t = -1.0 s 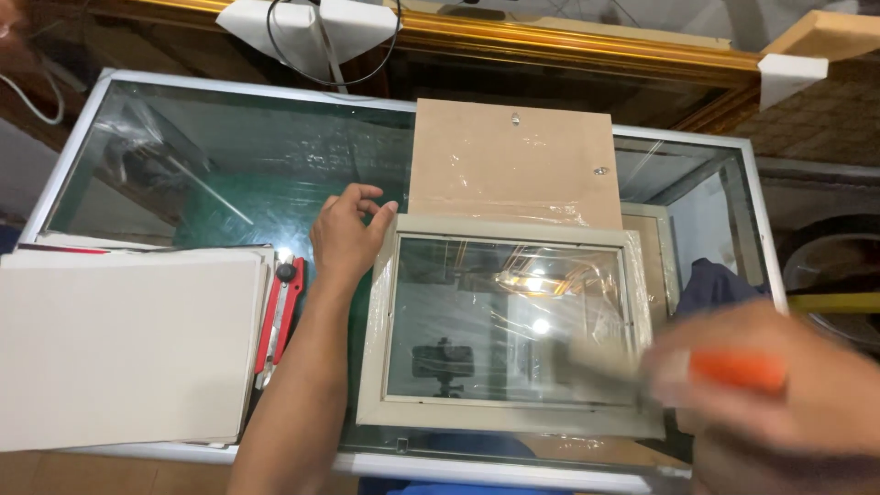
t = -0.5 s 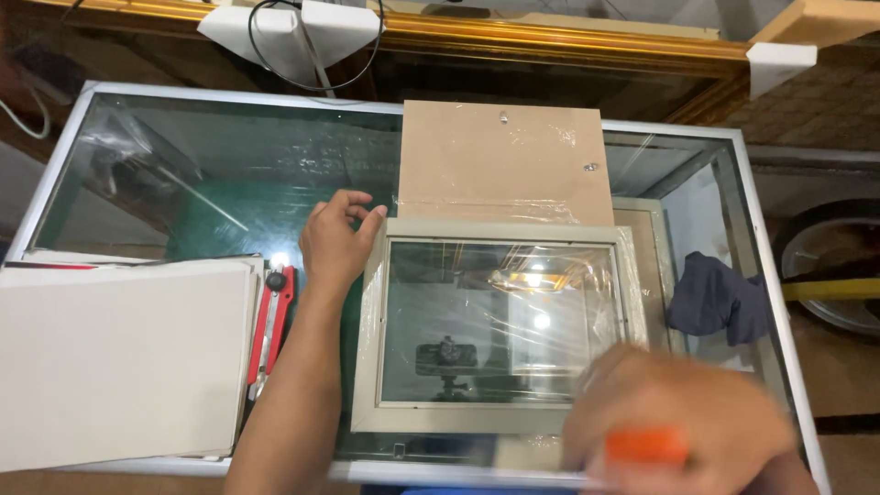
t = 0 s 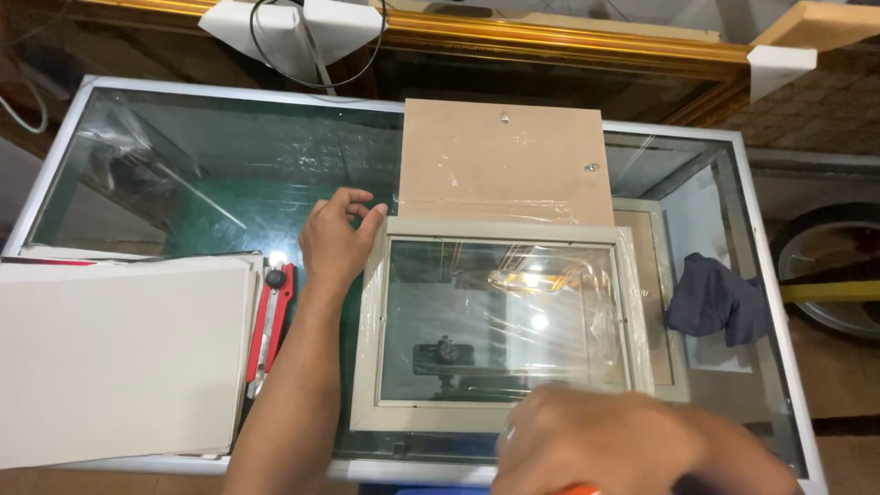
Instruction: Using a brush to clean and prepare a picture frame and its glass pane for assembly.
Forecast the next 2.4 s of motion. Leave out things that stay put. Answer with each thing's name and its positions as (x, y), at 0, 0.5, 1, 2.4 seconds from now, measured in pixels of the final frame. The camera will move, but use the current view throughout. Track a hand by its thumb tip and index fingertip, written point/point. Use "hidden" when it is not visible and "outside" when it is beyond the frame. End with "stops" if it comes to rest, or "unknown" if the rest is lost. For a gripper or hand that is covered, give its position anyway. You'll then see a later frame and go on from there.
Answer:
paintbrush with orange-tipped handle: (561, 490) (456, 482) (425, 341) (342, 325)
left hand: (378, 212)/(367, 203) (379, 213)/(368, 203) (351, 198)/(359, 191) (352, 336)/(352, 313)
right hand: outside (519, 494)/(495, 481) (452, 402)/(430, 378) (757, 298)/(746, 235)

